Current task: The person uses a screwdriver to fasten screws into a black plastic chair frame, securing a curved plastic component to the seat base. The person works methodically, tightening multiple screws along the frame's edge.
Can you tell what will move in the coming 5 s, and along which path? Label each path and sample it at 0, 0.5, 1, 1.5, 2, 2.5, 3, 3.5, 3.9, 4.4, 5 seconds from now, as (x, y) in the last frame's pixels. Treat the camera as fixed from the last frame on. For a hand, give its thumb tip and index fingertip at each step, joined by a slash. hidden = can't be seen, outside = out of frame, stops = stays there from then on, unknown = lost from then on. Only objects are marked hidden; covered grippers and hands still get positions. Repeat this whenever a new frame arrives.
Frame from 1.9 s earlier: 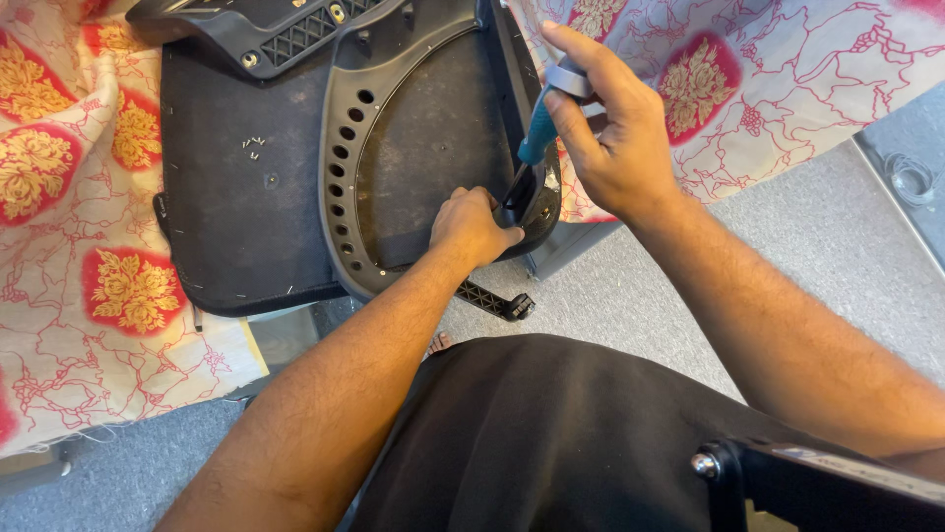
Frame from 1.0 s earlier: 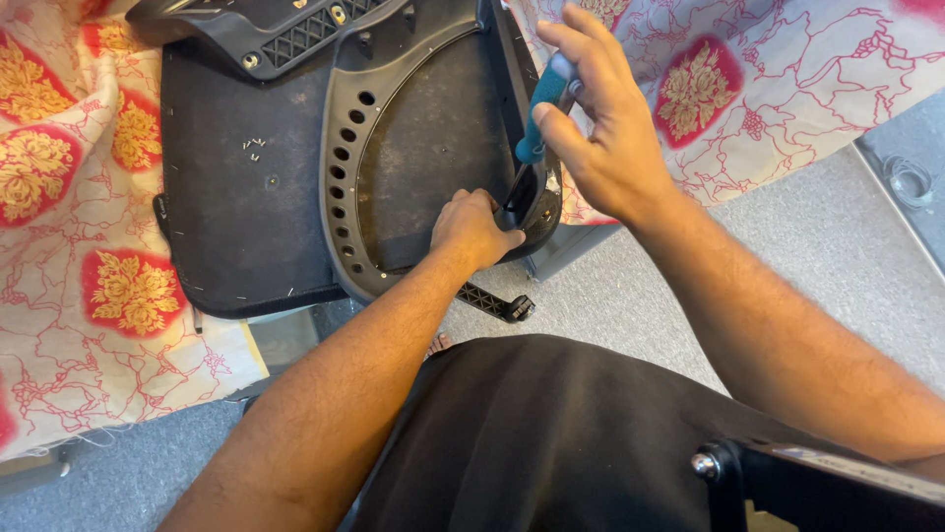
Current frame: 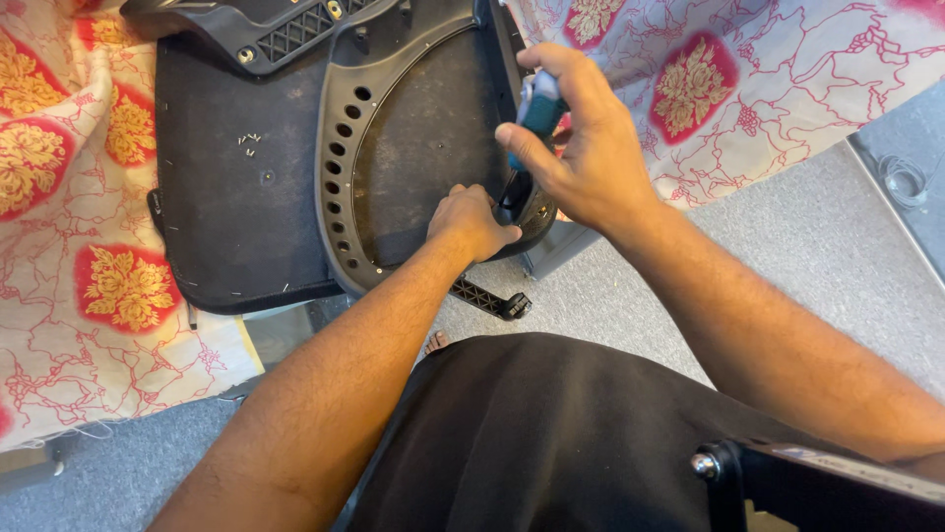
right hand: (515, 138)/(533, 60) (518, 146)/(528, 51) (519, 121)/(543, 38) (527, 132)/(548, 44) (539, 133)/(560, 43) (527, 140)/(550, 59) (534, 127)/(563, 49) (530, 147)/(545, 65) (533, 121)/(543, 41) (517, 105)/(542, 56) (531, 128)/(552, 48)

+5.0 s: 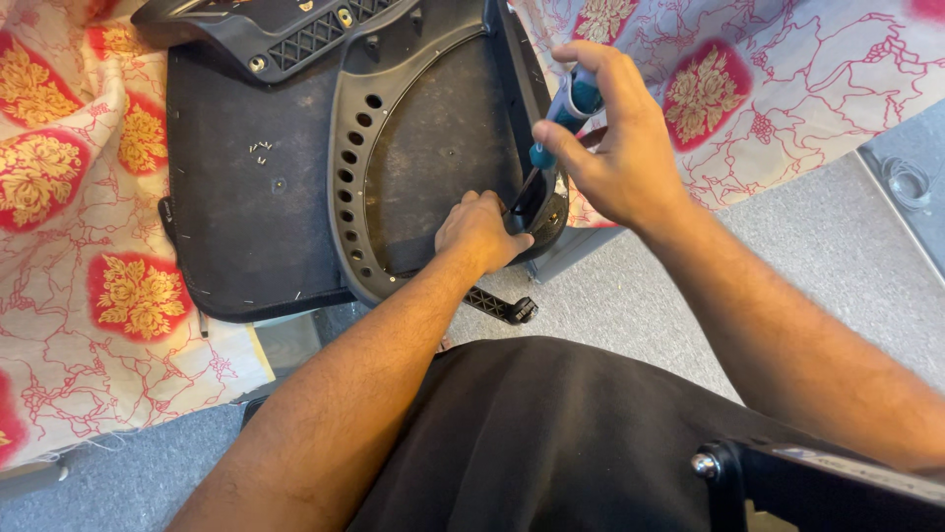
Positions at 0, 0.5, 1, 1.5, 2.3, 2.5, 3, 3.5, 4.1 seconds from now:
teal-handled screwdriver: (548, 143) (541, 140) (547, 139) (548, 142) (555, 137) (559, 136) (570, 143) (557, 150) (562, 150)
left hand: (529, 244)/(497, 211) (528, 243)/(498, 208) (529, 241)/(497, 209) (528, 241)/(496, 205) (529, 239)/(495, 204) (529, 238)/(496, 202) (517, 246)/(504, 196) (525, 244)/(508, 198) (509, 239)/(479, 215)
right hand: (541, 135)/(562, 57) (546, 146)/(556, 59) (546, 130)/(570, 48) (535, 123)/(576, 47) (550, 117)/(581, 43) (560, 128)/(586, 48) (562, 137)/(593, 54) (552, 115)/(585, 59) (572, 119)/(591, 72)

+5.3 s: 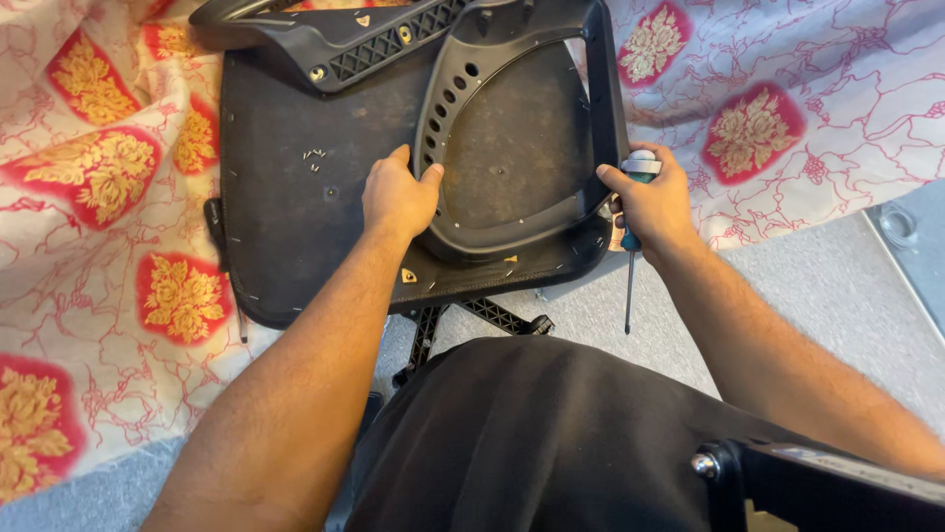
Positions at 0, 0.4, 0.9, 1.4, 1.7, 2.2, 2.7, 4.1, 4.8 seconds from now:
teal-handled screwdriver: (632, 236) (641, 225) (660, 196) (655, 202) (661, 217) (579, 262) (538, 364) (552, 404) (569, 322)
black curved plastic armrest frame with holes: (449, 115) (466, 90) (466, 76) (446, 98) (423, 149) (361, 347) (454, 419) (464, 399) (460, 358)
left hand: (437, 169)/(403, 149) (448, 137)/(420, 113) (440, 120)/(418, 110) (428, 165)/(400, 151) (418, 231)/(383, 231) (362, 357)/(367, 360) (376, 401)/(352, 411) (469, 406)/(458, 411) (445, 369)/(431, 332)
right hand: (602, 172)/(625, 150) (618, 147)/(639, 143) (619, 124)/(618, 116) (614, 146)/(619, 114) (604, 182)/(599, 132) (548, 314)/(506, 245) (533, 398)/(504, 356) (524, 433)/(517, 385) (550, 353)/(550, 311)

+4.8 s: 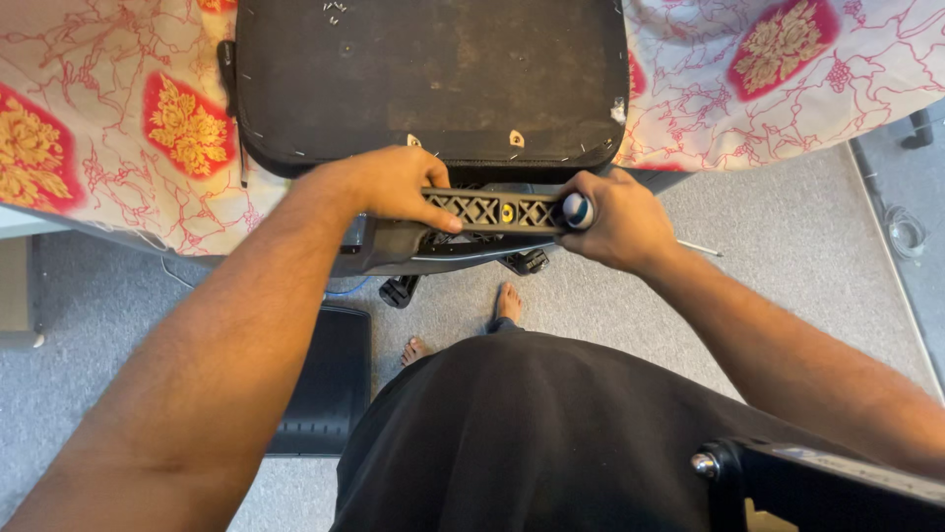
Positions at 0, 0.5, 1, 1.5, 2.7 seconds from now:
teal-handled screwdriver: (583, 213) (600, 145) (623, 131) (655, 149) (659, 183)
black curved plastic armrest frame with holes: (465, 229) (480, 156) (476, 151) (471, 152) (475, 177)
left hand: (450, 234)/(438, 199) (432, 171)/(426, 109) (427, 157)/(413, 104) (423, 161)/(405, 107) (412, 187)/(398, 125)
right hand: (557, 241)/(566, 199) (573, 176)/(586, 133) (587, 162)/(611, 112) (611, 159)/(633, 116) (613, 194)/(638, 148)

